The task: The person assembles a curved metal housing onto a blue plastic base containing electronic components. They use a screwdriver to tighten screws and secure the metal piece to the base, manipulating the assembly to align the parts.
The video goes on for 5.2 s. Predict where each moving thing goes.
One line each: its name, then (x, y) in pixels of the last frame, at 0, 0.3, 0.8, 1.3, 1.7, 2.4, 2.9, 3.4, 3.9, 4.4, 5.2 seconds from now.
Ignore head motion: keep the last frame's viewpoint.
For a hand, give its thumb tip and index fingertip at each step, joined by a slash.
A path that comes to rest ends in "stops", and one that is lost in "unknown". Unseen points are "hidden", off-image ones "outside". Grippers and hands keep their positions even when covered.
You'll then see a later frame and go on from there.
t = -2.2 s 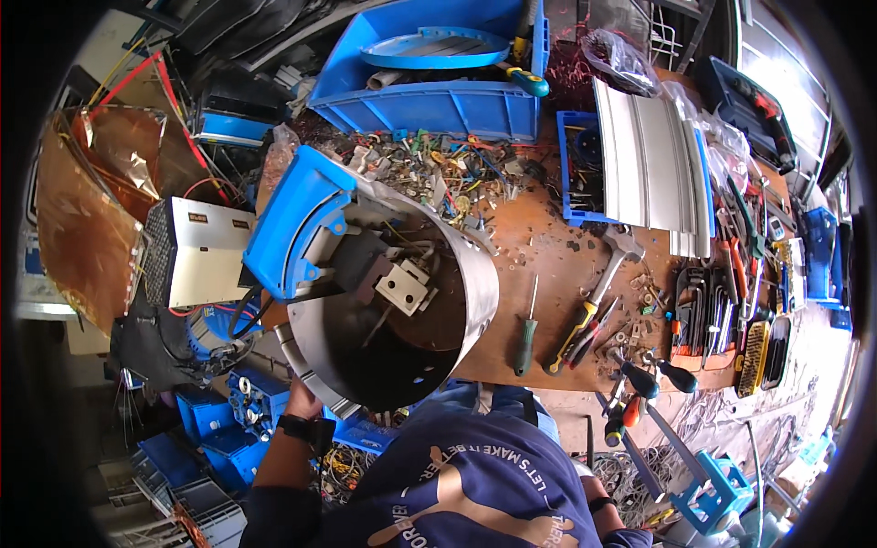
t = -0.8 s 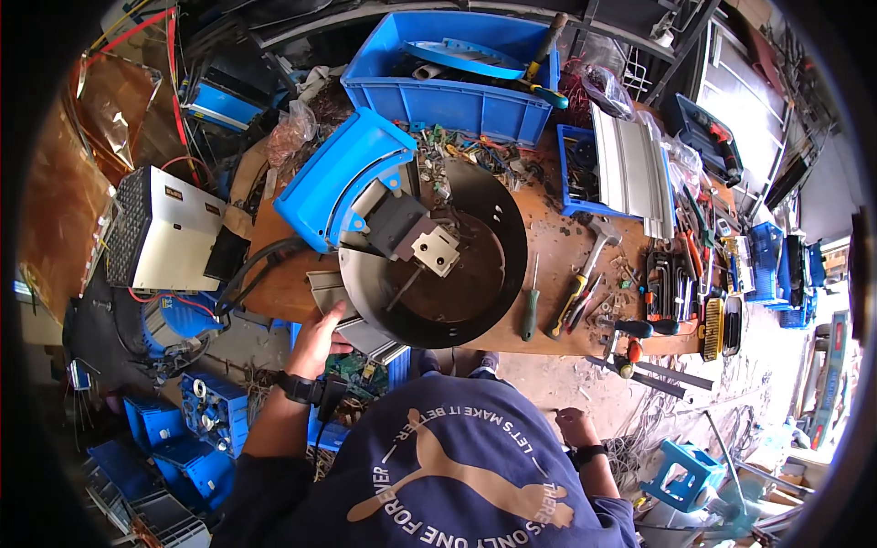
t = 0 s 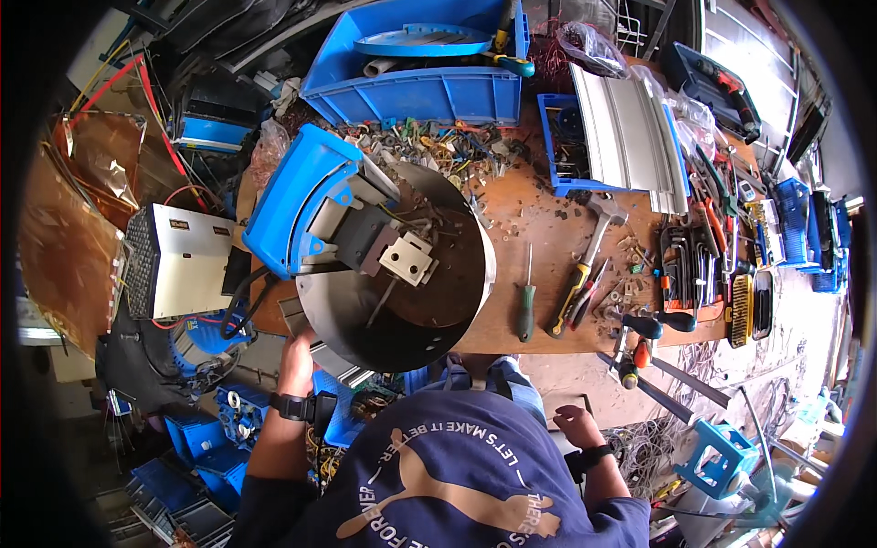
curved metal housing: (400, 281) (400, 280) (414, 279) (418, 274) (411, 289) (393, 321) (391, 311) (327, 290) (347, 306) (327, 326) (315, 299)
blue plastic base with electronics: (312, 205) (312, 205) (312, 205) (318, 204) (311, 206) (309, 209) (303, 210) (296, 181) (333, 168) stops
left hand: (309, 326)/(320, 320) (314, 328)/(327, 322) (322, 324)/(338, 321) (334, 325)/(346, 325) (340, 325)/(352, 320) (322, 314)/(336, 307) (316, 306)/(304, 314) (268, 368)/(288, 375) (246, 376)/(260, 359) (215, 392)/(231, 361) (209, 322)/(233, 308)
right hand: (556, 419)/(559, 412) (558, 414)/(561, 404) (505, 314)/(533, 279) (496, 252)/(497, 229) (484, 298)/(490, 236) (467, 380)/(463, 309) (482, 374)/(485, 309) (377, 403)/(331, 338) (328, 427)/(297, 372) (407, 391)/(408, 338) (507, 314)/(516, 305)

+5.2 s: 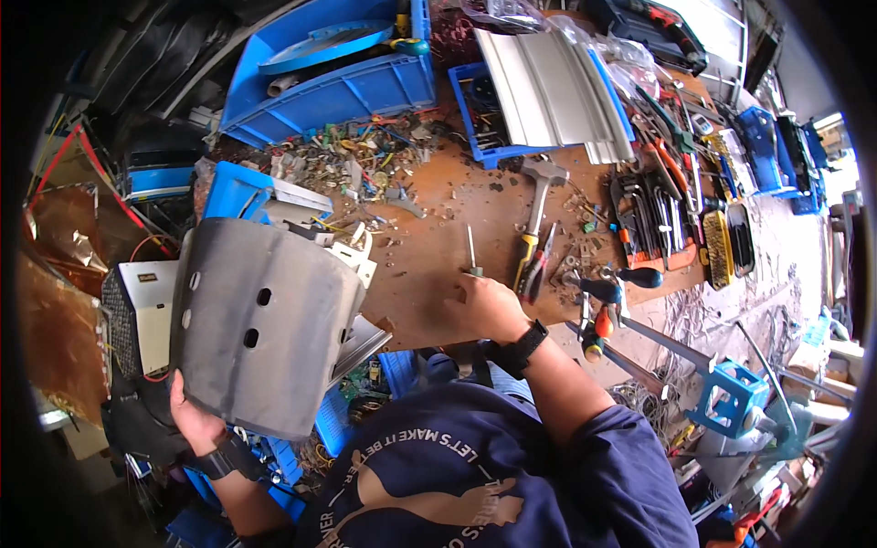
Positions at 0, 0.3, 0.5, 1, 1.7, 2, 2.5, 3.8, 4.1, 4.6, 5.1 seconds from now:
curved metal housing: (267, 326) (269, 324) (266, 324) (271, 324) (274, 302) (270, 307) (261, 325) (268, 322) stops
small metal socket wrench: hidden hidden hidden hidden hidden hidden hidden (629, 118) (352, 180) (428, 157) (493, 23)
left hand: (178, 370)/(196, 352) (178, 371)/(196, 353) (181, 372)/(200, 354) (185, 372)/(200, 355) (191, 352)/(205, 363) (187, 357)/(207, 354) (177, 367)/(197, 364) (191, 378)/(206, 358) (190, 386)/(201, 360) (189, 390)/(206, 367) (193, 392)/(209, 370)
right hand: (452, 304)/(462, 292) (508, 325)/(518, 315) (508, 343)/(517, 332) (504, 361)/(510, 351) (576, 401)/(579, 402) (641, 378)/(639, 377) (671, 244)/(671, 229) (647, 148)/(643, 154) (374, 191)/(384, 186) (426, 155)/(437, 157) (499, 1)/(526, 34)

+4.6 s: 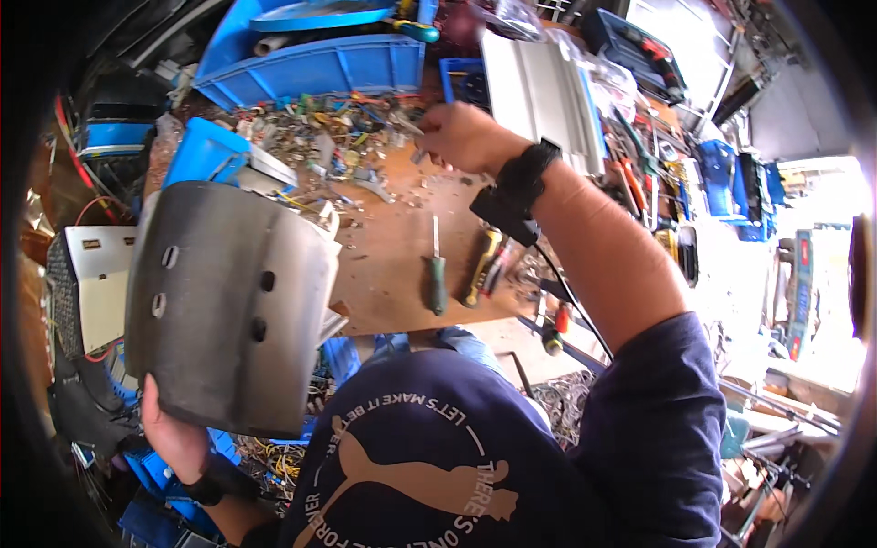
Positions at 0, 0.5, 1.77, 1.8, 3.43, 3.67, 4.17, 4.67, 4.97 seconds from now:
small metal socket wrench: (418, 144) (551, 45) (309, 195) (310, 193) (310, 200) (314, 198) (344, 201) (389, 204) hidden
right hand: (418, 142)/(425, 146) (568, 30)/(571, 61) (324, 205)/(323, 208) (322, 204)/(322, 207) (316, 225)/(323, 217) (315, 222)/(321, 215) (360, 204)/(363, 201) (399, 213)/(396, 215) (388, 225)/(389, 229)

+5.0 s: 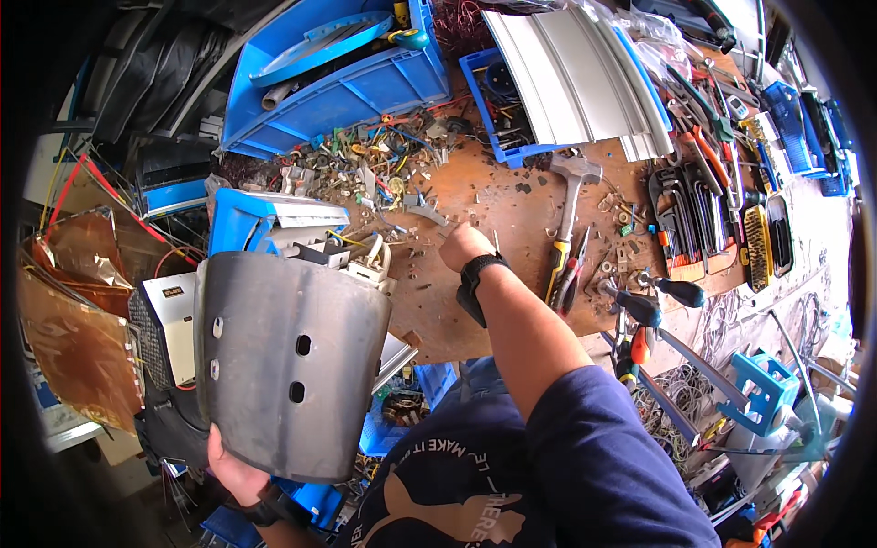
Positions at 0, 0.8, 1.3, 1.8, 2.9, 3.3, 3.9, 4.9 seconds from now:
curved metal housing: (292, 363) (293, 361) (293, 354) (289, 347) (288, 363) (293, 356) (299, 362) (280, 337)
small metal socket wrench: hidden hidden (374, 113) (770, 218) (734, 253) (731, 231) (707, 216) (697, 205)
left hand: (212, 427)/(229, 402) (216, 423)/(230, 398) (219, 418)/(229, 393) (210, 410)/(222, 387) (217, 433)/(229, 415) (229, 421)/(250, 411) (233, 429)/(249, 409) (228, 410)/(236, 405)
right hand: (450, 247)/(454, 249) (449, 235)/(448, 236) (431, 88)/(431, 76) (777, 238)/(774, 225) (736, 257)/(734, 249) (727, 236)/(725, 229) (706, 219)/(703, 209) (686, 221)/(682, 208)

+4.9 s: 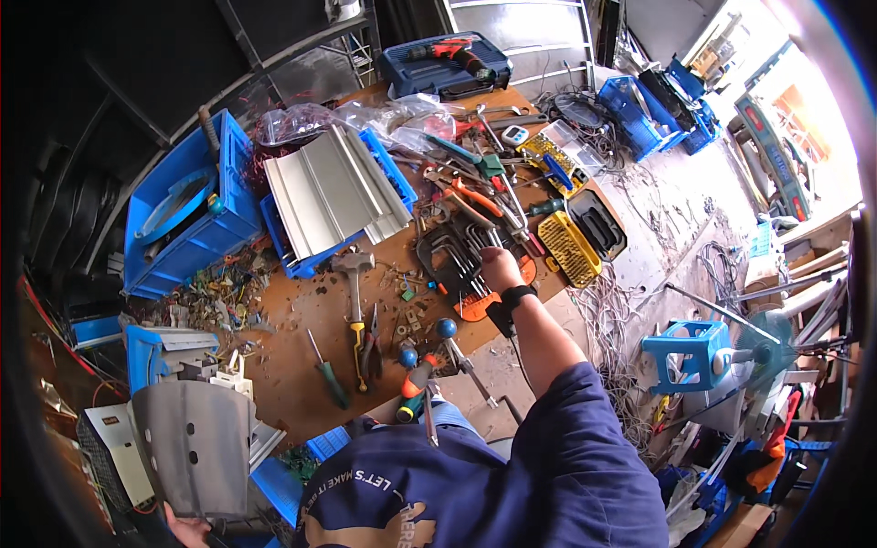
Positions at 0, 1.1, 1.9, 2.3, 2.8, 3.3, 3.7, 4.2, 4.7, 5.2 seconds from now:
curved metal housing: (195, 445) (202, 433) (198, 433) (210, 453) (248, 440) (270, 493) (282, 498) (278, 495) (271, 493) (260, 493)
left hand: (170, 506)/(176, 503) (196, 494)/(174, 480) (160, 488)/(158, 482) (174, 506)/(177, 500) (274, 485)/(278, 492) (357, 524)/(349, 525) (379, 528)/(376, 528) (383, 523)/(380, 523) (380, 509)/(375, 513) (354, 486)/(353, 497)
right hand: (482, 262)/(477, 252) (562, 382)/(563, 380) (562, 336)/(561, 335) (568, 306)/(568, 307) (583, 321)/(581, 316) (588, 271)/(582, 262) (568, 263)/(552, 249) (551, 260)/(533, 251) (548, 271)/(534, 262) (538, 266)/(524, 252)

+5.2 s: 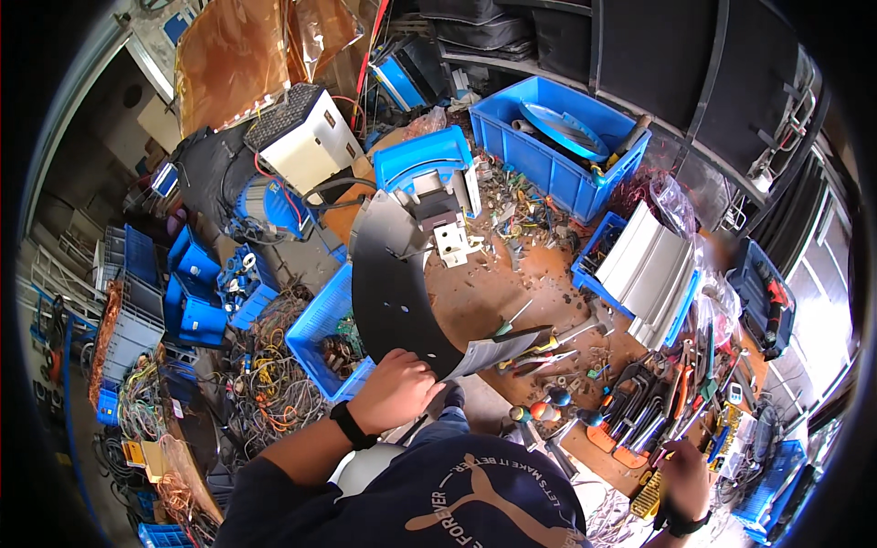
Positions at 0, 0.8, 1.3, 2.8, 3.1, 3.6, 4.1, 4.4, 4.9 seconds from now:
curved metal housing: (397, 301) (401, 299) (421, 286) (370, 291) (374, 285) (381, 282) (391, 294) (397, 293) (418, 303)
blue plastic base with electronics: (425, 167) (425, 167) (425, 167) (429, 178) (430, 179) (431, 178) stops
left hand: (440, 388)/(424, 388) (472, 367)/(456, 371) (396, 328)/(375, 351) (335, 289)/(317, 290) (357, 270)/(341, 272) (393, 265)/(377, 267) (391, 262)/(371, 248) (367, 237)/(360, 223) (358, 271)/(352, 263)
right hand: (662, 466)/(669, 451) (661, 469)/(667, 455) (663, 468)/(668, 454) (652, 477)/(659, 460) (650, 478)/(662, 461) (637, 488)/(648, 471) (646, 479)/(654, 465) (690, 480)/(692, 478) (723, 435)/(724, 435)

